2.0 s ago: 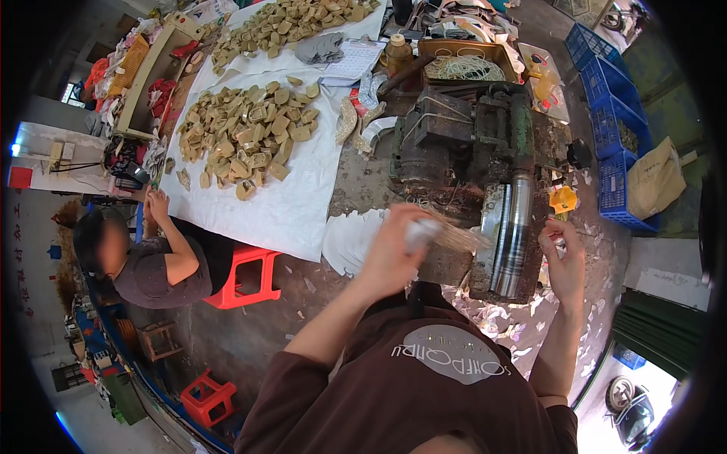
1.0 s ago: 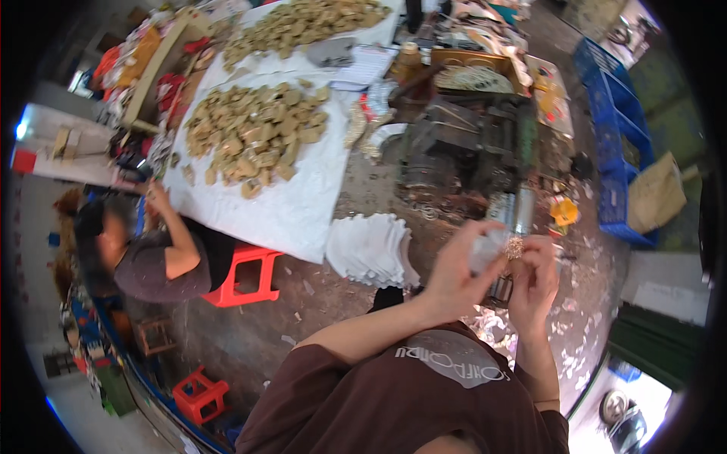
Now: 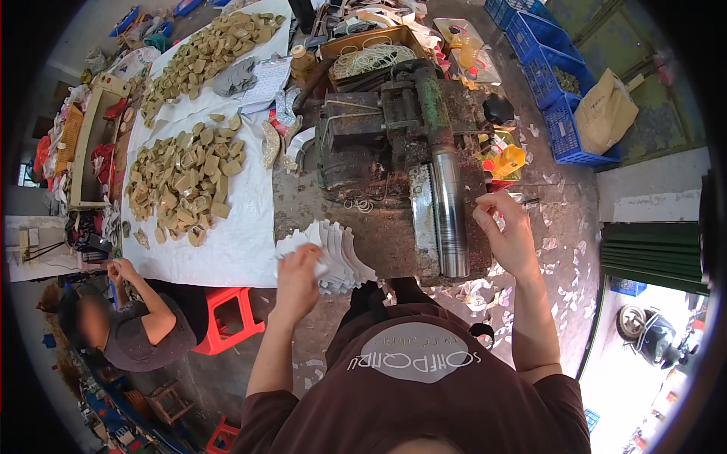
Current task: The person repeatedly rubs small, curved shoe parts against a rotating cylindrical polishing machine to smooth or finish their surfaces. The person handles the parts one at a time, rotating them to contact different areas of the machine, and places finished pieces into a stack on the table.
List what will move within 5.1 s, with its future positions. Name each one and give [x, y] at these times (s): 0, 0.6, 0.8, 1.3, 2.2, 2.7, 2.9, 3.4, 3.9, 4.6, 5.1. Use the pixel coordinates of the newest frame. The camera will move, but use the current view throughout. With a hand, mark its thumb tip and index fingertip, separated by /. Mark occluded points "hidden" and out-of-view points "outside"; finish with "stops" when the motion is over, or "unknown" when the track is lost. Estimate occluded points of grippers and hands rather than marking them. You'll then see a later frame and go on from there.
bunch of gold glitter shoe pieces with white backs: [311, 267] [376, 245] [385, 241] [404, 239] [421, 254] [314, 262] [324, 270] [375, 244] [421, 255] [321, 274] [377, 245]
curved gold glitter shoe piece: hidden [399, 265] [410, 255] [431, 248] [470, 231] [308, 237] [310, 239] hidden hidden hidden hidden
curved gold glitter shoe piece: hidden hidden hidden hidden hidden hidden hidden [414, 251] [469, 234] [308, 242] hidden
left hand: [312, 277]/[321, 253] [396, 260]/[399, 220] [401, 245]/[391, 216] [426, 257]/[422, 216] [418, 265]/[428, 229] [307, 270]/[319, 249] [315, 281]/[330, 261] [397, 249]/[387, 213] [420, 264]/[427, 229] [322, 286]/[330, 262] [402, 259]/[402, 218]
right hand: [477, 213]/[480, 204] [403, 256]/[407, 242] [422, 247]/[428, 242] [434, 252]/[439, 241] [475, 219]/[472, 215] [479, 208]/[481, 194] [480, 211]/[483, 198] [421, 246]/[428, 239] [472, 218]/[470, 211] [468, 219]/[473, 208] [404, 252]/[411, 244]

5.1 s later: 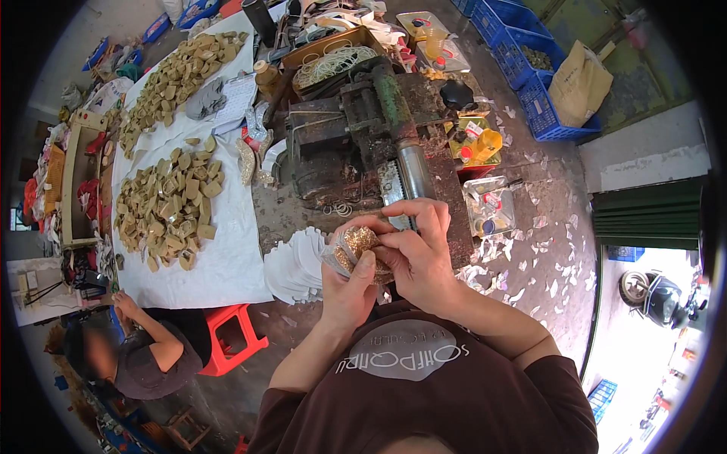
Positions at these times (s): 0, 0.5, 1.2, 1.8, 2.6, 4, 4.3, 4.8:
bunch of gold glitter shoe pieces with white backs: [350, 247] [395, 254] [300, 288] [350, 248] [324, 248] [401, 249] [336, 247] [292, 282]
curved gold glitter shoe piece: [373, 250] [453, 215] [283, 262] hidden hidden hidden hidden hidden
curved gold glitter shoe piece: hidden hidden hidden [375, 257] [365, 231] hidden hidden hidden
curved gold glitter shoe piece: hidden hidden hidden hidden hidden [451, 215] [379, 231] [283, 257]
left hand: [374, 258]/[371, 218] [396, 259]/[396, 225] [295, 303]/[308, 282] [374, 253]/[372, 220] [332, 254]/[325, 230] [402, 255]/[402, 222] [342, 253]/[344, 229] [296, 290]/[298, 268]
right hand: [379, 251]/[384, 242] [463, 208]/[462, 206] [446, 196]/[449, 187] [383, 252]/[388, 245] [453, 196]/[456, 190] [461, 207]/[459, 204] [449, 197]/[449, 187] [432, 202]/[435, 194]

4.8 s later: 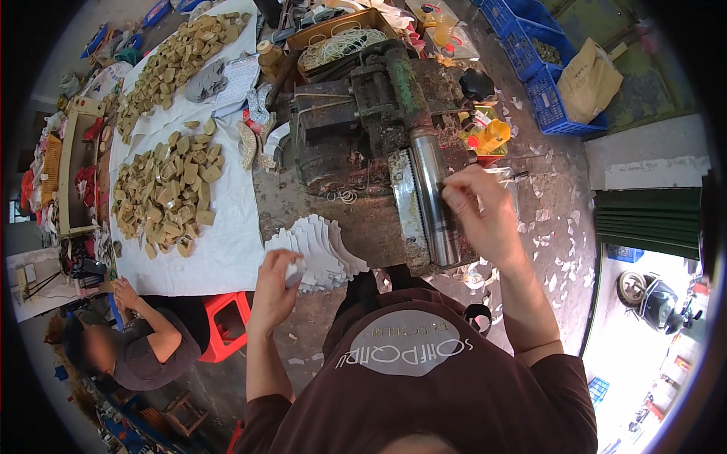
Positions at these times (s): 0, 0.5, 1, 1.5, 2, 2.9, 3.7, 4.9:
bunch of gold glitter shoe pieces with white backs: [293, 272] [356, 235] [347, 224] [411, 243] [289, 279] [327, 220] [284, 271] [341, 221]
curved gold glitter shoe piece: hidden [381, 247] [412, 219] [456, 208] [281, 251] hidden hidden hidden
curved gold glitter shoe piece: hidden hidden hidden hidden hidden [462, 179] [276, 244] hidden
left hand: [297, 281]/[300, 258] [378, 243]/[380, 202] [371, 216]/[359, 194] [409, 252]/[413, 219] [282, 291]/[294, 273] [352, 221]/[345, 203] [284, 281]/[289, 261] [365, 222]/[353, 202]
right hand: [445, 195]/[449, 186] [388, 238]/[392, 228] [427, 223]/[428, 214] [460, 196]/[461, 191] [458, 186]/[463, 174] [479, 186]/[478, 181] [460, 182]/[460, 171] [474, 188]/[477, 185]

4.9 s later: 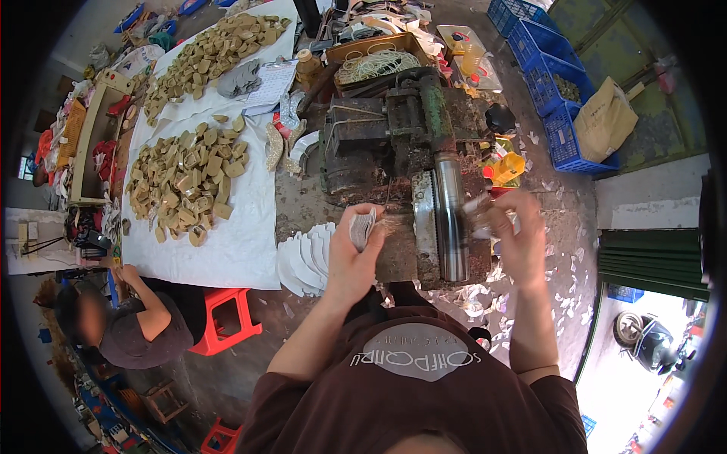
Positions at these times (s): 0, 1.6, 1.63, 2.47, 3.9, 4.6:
bunch of gold glitter shoe pieces with white backs: [363, 229] [392, 248] [396, 249] [350, 243] [428, 264] [299, 287]
curved gold glitter shoe piece: hidden [408, 239] [411, 238] [391, 239] hidden hidden
curved gold glitter shoe piece: hidden hidden hidden hidden [476, 241] [289, 258]
left hand: [385, 233]/[376, 214] [420, 249]/[416, 228] [419, 248]/[413, 228] [349, 257]/[346, 231] [430, 271]/[437, 241] [296, 303]/[305, 286]
right hand: [488, 213]/[492, 210] [422, 248]/[423, 242] [426, 248]/[426, 241] [479, 218]/[482, 210] [477, 232]/[476, 226] [481, 212]/[484, 195]

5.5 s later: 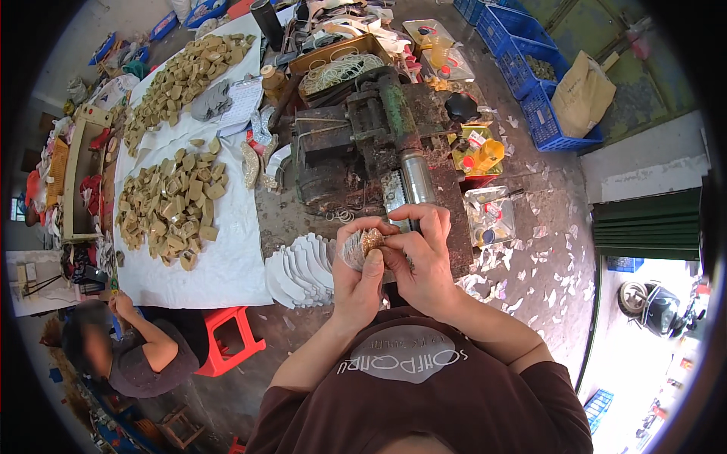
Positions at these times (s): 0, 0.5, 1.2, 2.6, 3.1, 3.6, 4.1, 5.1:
bunch of gold glitter shoe pieces with white backs: [359, 247] [369, 244] [310, 229] [312, 264] [351, 250] [331, 245] [397, 254] [383, 252]
curved gold glitter shoe piece: [374, 239] [385, 238] [456, 195] hidden hidden hidden hidden hidden
curved gold glitter shoe piece: hidden hidden hidden [341, 264] [366, 246] [441, 200] [460, 211] [467, 208]
left hand: [377, 253]/[375, 221] [385, 247]/[366, 214] [325, 227]/[315, 207] [324, 273]/[319, 236] [369, 254]/[359, 214] [352, 252]/[342, 220] [400, 264]/[403, 229] [389, 262]/[389, 230]
right hand: [378, 253]/[387, 245] [392, 255]/[394, 246] [466, 200]/[468, 196] [374, 265]/[375, 250] [374, 258]/[378, 249] [461, 202]/[462, 199] [476, 211]/[479, 209] [482, 205]/[485, 203]

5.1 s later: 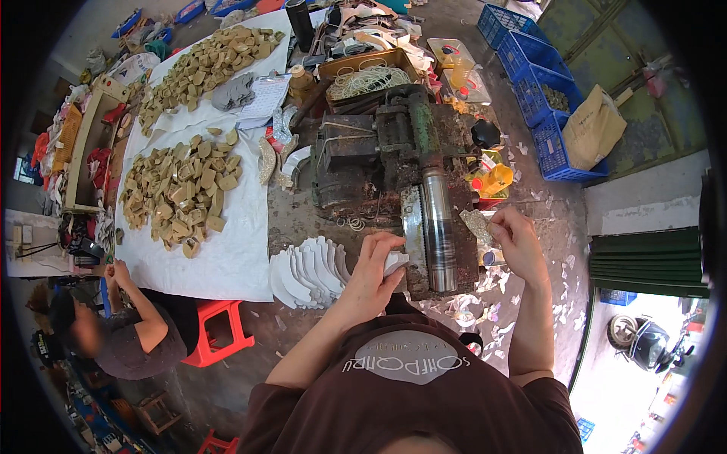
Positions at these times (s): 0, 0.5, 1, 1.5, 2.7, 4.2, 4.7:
bunch of gold glitter shoe pieces with white backs: [394, 262] [391, 260] [411, 268] [287, 274] [260, 268] hidden hidden
curved gold glitter shoe piece: [477, 228] [477, 227] [459, 240] [267, 278] hidden hidden hidden
left hand: [399, 272]/[402, 241] [393, 267]/[398, 241] [412, 278]/[419, 246] [291, 280]/[288, 256] [263, 275]/[260, 257] [269, 254]/[255, 237] [262, 251]/[248, 235]
right hand: [491, 227]/[494, 226] [492, 227]/[494, 224] [467, 235]/[466, 232] [458, 202]/[460, 190] [352, 163]/[331, 157] [262, 75]/[275, 70] [302, 199]/[303, 187]

